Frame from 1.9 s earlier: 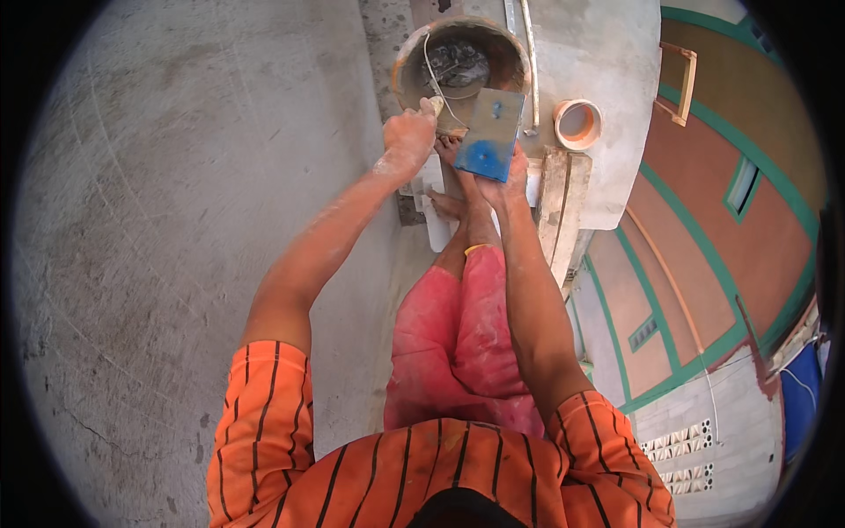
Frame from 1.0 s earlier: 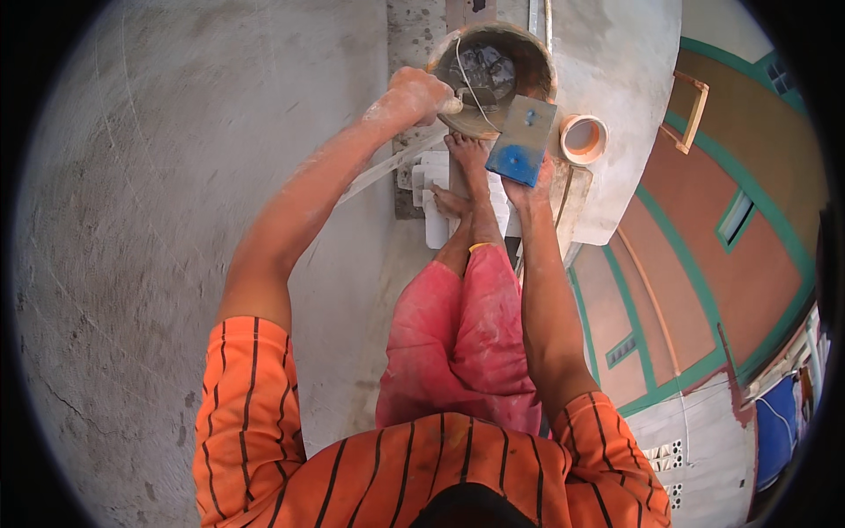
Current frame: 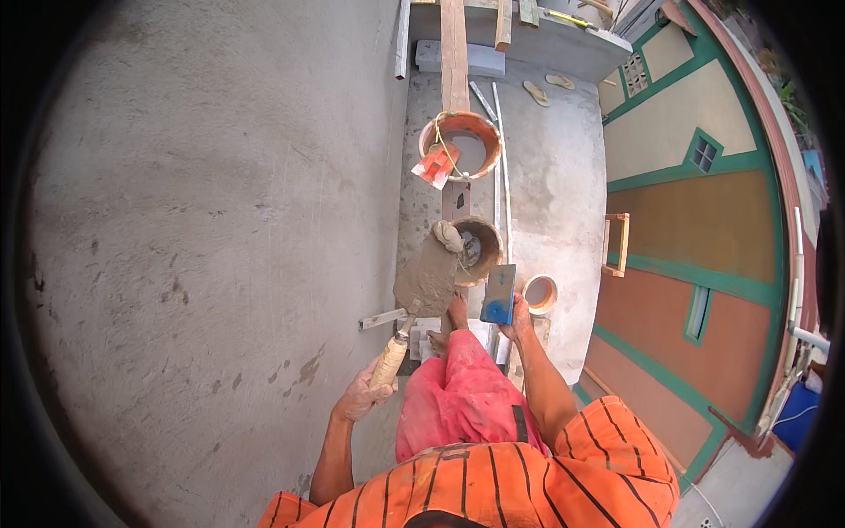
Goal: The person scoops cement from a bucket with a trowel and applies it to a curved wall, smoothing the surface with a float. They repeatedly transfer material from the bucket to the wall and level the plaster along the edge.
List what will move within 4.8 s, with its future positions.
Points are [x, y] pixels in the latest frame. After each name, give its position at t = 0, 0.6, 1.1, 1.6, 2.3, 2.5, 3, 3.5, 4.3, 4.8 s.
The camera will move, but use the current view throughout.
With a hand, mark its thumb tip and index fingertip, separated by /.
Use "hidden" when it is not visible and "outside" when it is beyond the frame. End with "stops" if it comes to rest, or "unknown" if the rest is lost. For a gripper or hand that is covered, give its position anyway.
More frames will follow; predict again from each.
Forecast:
pointed trowel with pale wooden handle: [419, 301] [319, 375] [295, 354] [298, 403] [326, 519] outside outside outside outside outside
blue-edged wooden float: [499, 294] [453, 208] [348, 241] [351, 276] outside outside outside outside outside hidden
left hand: [391, 389]/[392, 352] [277, 489]/[301, 430] [287, 471]/[283, 407] [341, 503]/[329, 443] outside outside outside outside outside outside
right hand: [507, 289]/[496, 288] [496, 182]/[444, 138] [345, 271]/[396, 176] [389, 300]/[355, 216] outside/[246, 518] outside outside outside outside unknown

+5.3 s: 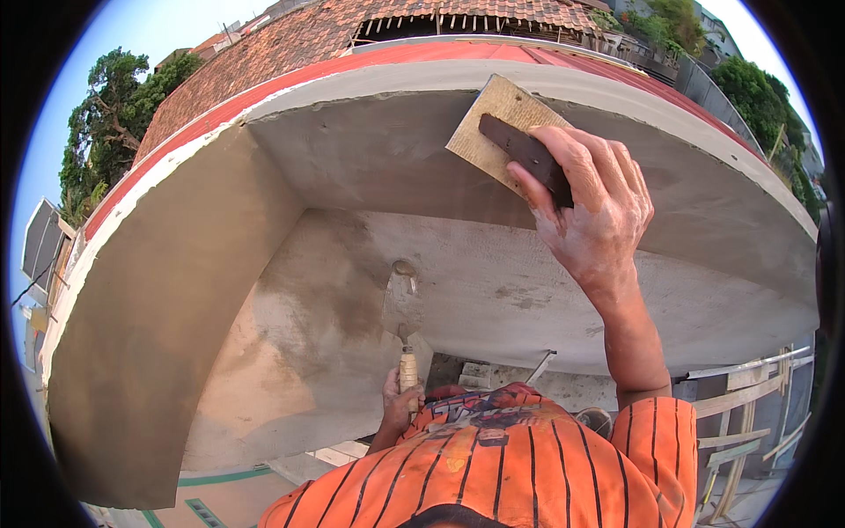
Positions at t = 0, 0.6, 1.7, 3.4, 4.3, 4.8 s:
pointed trowel with pale wooden handle: [403, 327] [401, 334] [396, 336] [401, 341] [384, 338] [376, 294]
blue-edged wooden float: [516, 143] [458, 169] [404, 197] [425, 76] [373, 127] [337, 169]
left hand: [420, 388]/[409, 368] [419, 393]/[410, 376] [417, 394]/[405, 377] [428, 396]/[415, 380] [424, 397]/[403, 377] [439, 383]/[407, 348]
right hand: [519, 168]/[538, 135] [469, 193]/[476, 162] [413, 210]/[397, 196] [422, 58]/[458, 42] unknown

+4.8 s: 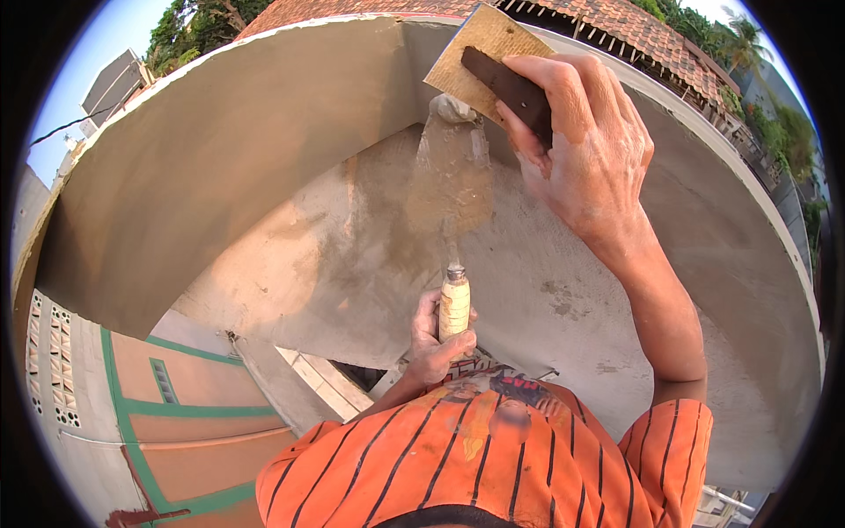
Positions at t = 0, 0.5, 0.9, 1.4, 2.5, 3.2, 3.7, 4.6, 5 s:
pointed trowel with pale wooden handle: [450, 224] [431, 218] [407, 251] [397, 275] [394, 273] [435, 186] [410, 191] [402, 224] [406, 225]
blue-edged wooden float: [504, 82] [492, 11] [508, 20] [501, 17] [501, 28] [472, 8] [509, 5] [494, 13] [526, 11]
left hand: [470, 334]/[454, 289] [461, 332]/[441, 286] [445, 346]/[425, 312] [443, 355]/[420, 326] [438, 354]/[415, 325] [486, 304]/[455, 256] [478, 307]/[445, 263] [465, 319]/[434, 285] [467, 323]/[436, 287]
right hand: [510, 107]/[515, 71] outside [491, 8]/outside [496, 12]/outside [497, 22]/[480, 7] [501, 17]/outside [527, 0]/outside [506, 6]/[469, 0] [526, 5]/outside

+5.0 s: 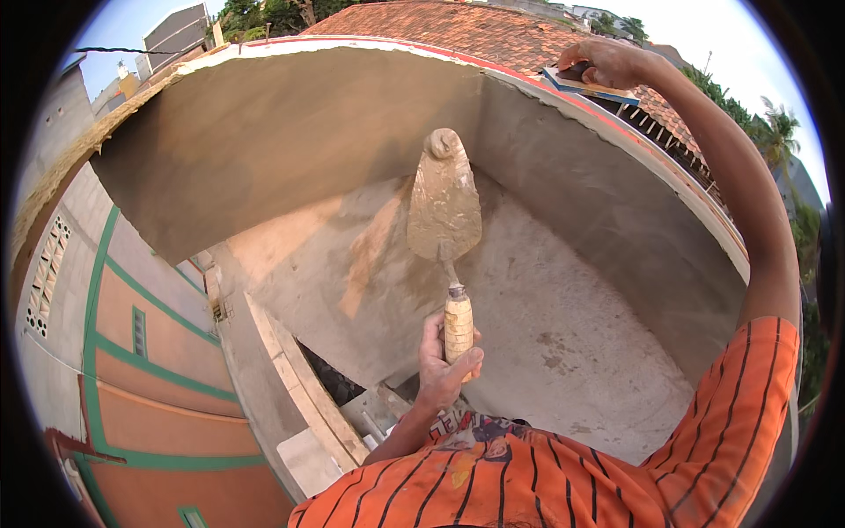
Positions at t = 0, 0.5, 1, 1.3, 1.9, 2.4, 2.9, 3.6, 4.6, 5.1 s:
pointed trowel with pale wooden handle: [445, 249] [466, 239] [496, 193] [462, 206] [442, 232] [447, 239] [458, 222] [470, 183] [436, 218] [447, 227]
blue-edged wooden float: [589, 84] [580, 70] [553, 75] [569, 68] [571, 82] [577, 80] [561, 54] [546, 96] [544, 75] [533, 75]
left hand: [481, 350]/[458, 312] [496, 343]/[474, 302] [528, 309]/[502, 260] [502, 323]/[473, 278] [483, 335]/[458, 300] [487, 341]/[462, 302] [494, 329]/[469, 286] [520, 293]/[484, 247] [489, 322]/[454, 281] [493, 329]/[461, 288]
right hand: [590, 79]/[564, 66] [583, 68]/[555, 50] [567, 86]/[537, 54] [574, 63]/[543, 47] [575, 73]/[547, 65] [575, 68]/[548, 60] [569, 50]/[540, 33] [556, 92]/[528, 68] [556, 65]/[526, 58] [549, 66]/[521, 63]

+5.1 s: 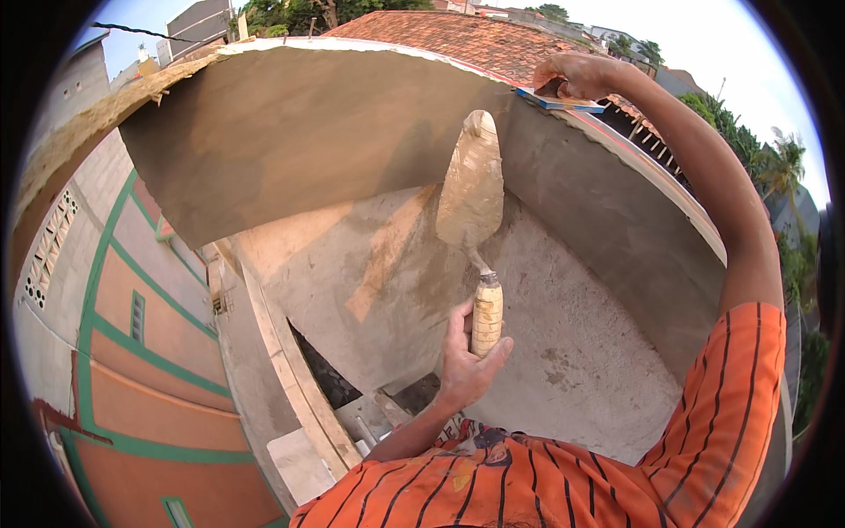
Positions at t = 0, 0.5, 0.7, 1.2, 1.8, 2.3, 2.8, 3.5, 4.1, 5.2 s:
pointed trowel with pale wooden handle: [469, 238] [474, 238] [475, 239] [470, 237] [474, 226] [459, 225] [458, 231] [472, 232] [504, 236] [479, 206]
blue-edged wooden float: [557, 98] [552, 91] [563, 94] [568, 91] [531, 122] [564, 101] [581, 103] [578, 122] [656, 142] [630, 143]
left hand: [507, 338]/[477, 297] [508, 342]/[482, 299] [508, 344]/[482, 302] [503, 343]/[475, 299] [504, 334]/[481, 287] [495, 330]/[467, 286] [495, 331]/[465, 288] [500, 338]/[476, 294] [517, 345]/[500, 298] [512, 322]/[485, 271]
right hand: [573, 90]/[547, 85] [566, 84]/[541, 79] [575, 87]/[550, 84] [576, 85]/[548, 77] [557, 116]/[526, 109] [575, 99]/[550, 90] [584, 98]/[557, 92] [594, 119]/[570, 106] [668, 138]/[645, 122] [650, 137]/[624, 131]

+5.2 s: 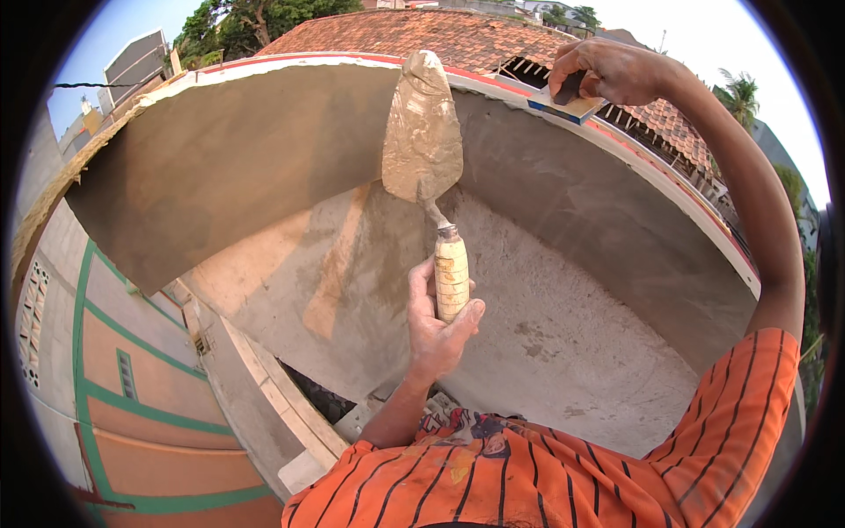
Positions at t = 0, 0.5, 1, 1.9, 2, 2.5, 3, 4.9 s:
pointed trowel with pale wooden handle: [424, 191] [427, 199] [438, 206] [435, 191] [435, 194] [442, 196] [462, 202] [475, 186]
blue-edged wooden float: [569, 100] [588, 94] [589, 94] [571, 104] [575, 106] [563, 104] [635, 147] [670, 146]
left hand: [480, 301]/[443, 256] [479, 305]/[445, 262] [485, 311]/[454, 267] [484, 300]/[449, 255] [484, 299]/[449, 255] [485, 303]/[454, 259] [500, 310]/[470, 263] [509, 302]/[482, 252]
right hand: [588, 91]/[561, 90] [595, 91]/[568, 79] [599, 88]/[574, 75] [593, 90]/[568, 90] [593, 97]/[567, 94] [580, 95]/[556, 87] [659, 143]/[632, 132] [671, 143]/[661, 121]

